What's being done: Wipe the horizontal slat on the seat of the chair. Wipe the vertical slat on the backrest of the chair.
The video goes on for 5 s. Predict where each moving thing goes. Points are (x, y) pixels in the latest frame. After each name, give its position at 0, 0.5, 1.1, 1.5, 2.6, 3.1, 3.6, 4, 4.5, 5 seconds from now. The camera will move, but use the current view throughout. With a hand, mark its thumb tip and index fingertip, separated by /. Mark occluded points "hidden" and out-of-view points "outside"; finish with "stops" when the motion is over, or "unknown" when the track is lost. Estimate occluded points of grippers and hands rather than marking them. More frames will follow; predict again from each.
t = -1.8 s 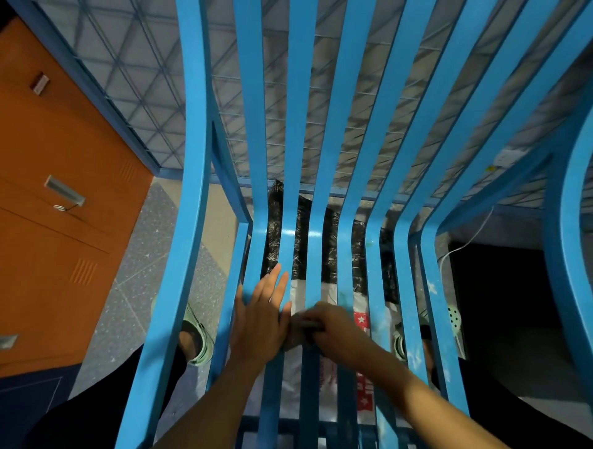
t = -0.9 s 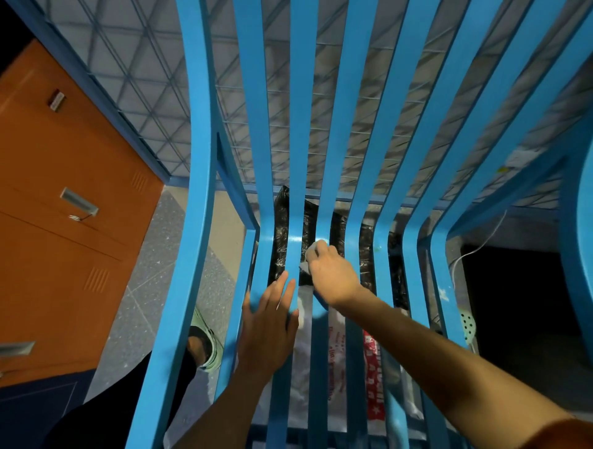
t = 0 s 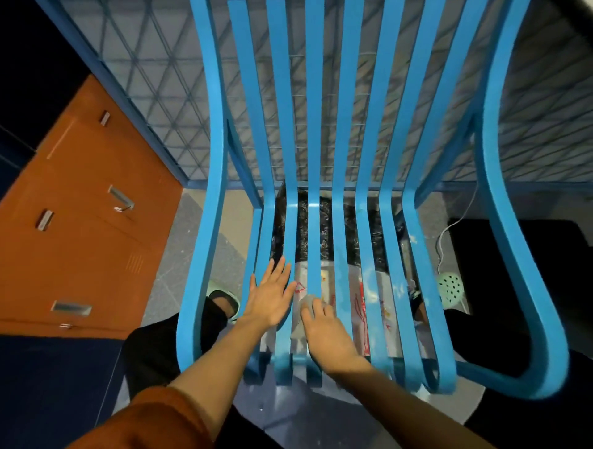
gray cleaning cloth: (307, 310) (304, 366) (303, 292) (304, 243) (318, 263) (308, 287) (326, 266) (354, 264) (350, 287) (322, 250)
left hand: (294, 280)/(288, 261) (295, 321)/(291, 292) (292, 277)/(289, 253) (290, 255)/(293, 244) (311, 241)/(302, 247) (288, 225)/(278, 242) (298, 230)/(313, 217) (344, 291)/(354, 283) (339, 275)/(335, 278) (314, 232)/(320, 219)
right hand: (315, 328)/(303, 295) (309, 406)/(302, 372) (323, 297)/(305, 275) (313, 248)/(303, 244) (325, 261)/(328, 264) (347, 241)/(347, 258) (355, 241)/(343, 252) (370, 227)/(350, 230) (374, 213)/(349, 224) (347, 221)/(330, 215)

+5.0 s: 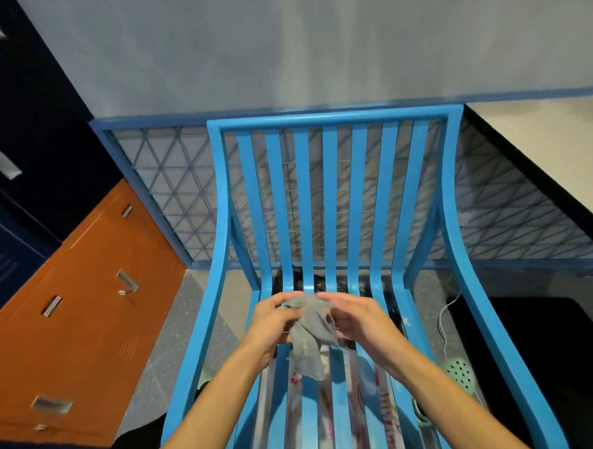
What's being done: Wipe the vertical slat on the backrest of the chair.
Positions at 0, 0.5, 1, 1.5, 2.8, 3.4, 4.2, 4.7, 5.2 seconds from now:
gray cleaning cloth: (310, 331) (318, 231) (321, 144) (300, 158) (304, 254) (303, 290) (358, 374) (342, 443) (341, 432)
left hand: (304, 313)/(309, 300) (307, 216)/(313, 206) (280, 131)/(282, 107) (279, 132)/(283, 106) (292, 296)/(295, 274) (287, 316)/(290, 296) (330, 404)/(337, 393) (317, 440)/(322, 418) (327, 444)/(331, 419)
right hand: (331, 302)/(316, 297) (322, 224)/(318, 218) (328, 135)/(329, 132) (300, 141)/(299, 144) (308, 245)/(308, 237) (303, 275)/(301, 281) (358, 373)/(356, 382) outside/(342, 436) outside/(341, 419)

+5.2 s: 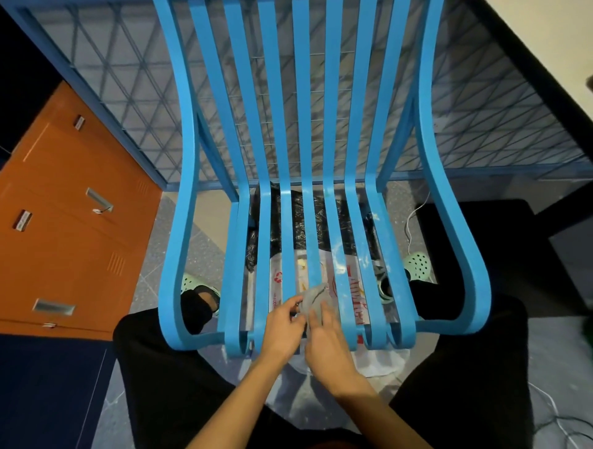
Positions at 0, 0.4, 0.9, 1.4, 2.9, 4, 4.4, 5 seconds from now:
gray cleaning cloth: (315, 302) (317, 311) (316, 287) (314, 258) (311, 237) (314, 278) (310, 231) (311, 263)
left hand: (304, 310)/(307, 293) (293, 301)/(300, 296) (294, 278)/(290, 255) stops
right hand: (313, 330)/(315, 293) (313, 343)/(314, 299) (318, 314)/(317, 277) (314, 277)/(315, 251) (314, 258)/(310, 230) (316, 307)/(313, 272) (311, 252)/(309, 224) (309, 290)/(313, 257)

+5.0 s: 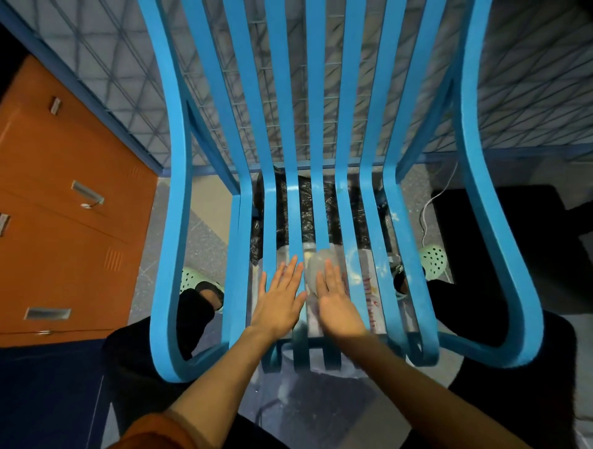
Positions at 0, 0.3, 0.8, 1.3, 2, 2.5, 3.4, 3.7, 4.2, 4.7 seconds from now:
gray cleaning cloth: (323, 271) (328, 309) (322, 247) (317, 190) (322, 236) (328, 302) (319, 219) (318, 193) (324, 246) (328, 299)
left hand: (306, 288)/(300, 260) (303, 278)/(299, 252) (300, 236)/(295, 215) (301, 228)/(297, 206) (308, 245)/(298, 223) (300, 287)/(293, 260) (296, 256)/(289, 234) (299, 240)/(292, 220) (301, 249)/(296, 226) (311, 307)/(322, 285)
right hand: (320, 301)/(325, 265) (323, 364)/(322, 323) (324, 284)/(322, 246) (322, 212)/(319, 183) (326, 260)/(325, 230) (339, 338)/(329, 295) (322, 239)/(325, 212) (316, 216)/(319, 195) (322, 266)/(326, 238) (321, 330)/(326, 294)

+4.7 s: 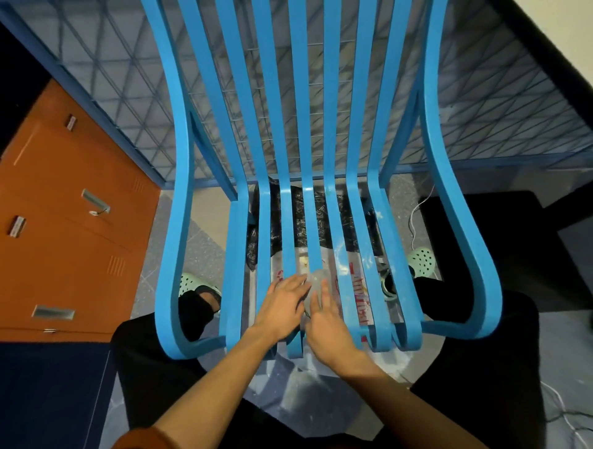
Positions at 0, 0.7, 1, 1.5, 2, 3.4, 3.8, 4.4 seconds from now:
gray cleaning cloth: (317, 289) (318, 332) (319, 330) (314, 272) (307, 216) hidden (344, 315) (366, 313)
left hand: (302, 296)/(311, 276) (294, 324)/(309, 301) (297, 311)/(304, 288) (293, 255)/(287, 236) (296, 228)/(290, 210) (316, 330)/(318, 308) (339, 315)/(334, 300) (346, 306)/(344, 308)
right hand: (311, 318)/(315, 285) (320, 332)/(325, 309) (320, 322)/(325, 310) (319, 265)/(325, 256) (312, 206)/(316, 202) unknown

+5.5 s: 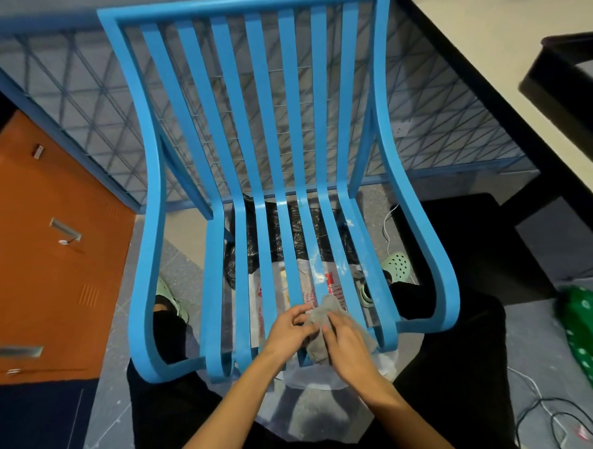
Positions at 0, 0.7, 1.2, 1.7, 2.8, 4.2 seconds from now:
gray cleaning cloth: (326, 326) (320, 320) (314, 282) (318, 313) (326, 226) (308, 223)
left hand: (316, 326)/(314, 307) (298, 294)/(292, 270) (300, 299)/(295, 275) (299, 292)/(291, 271) (295, 282)/(289, 260) (291, 255)/(288, 235)
right hand: (325, 322)/(324, 309) (324, 305)/(338, 295) (318, 264)/(327, 261) (321, 300)/(330, 296) (330, 218)/(327, 215) (315, 237)/(299, 219)

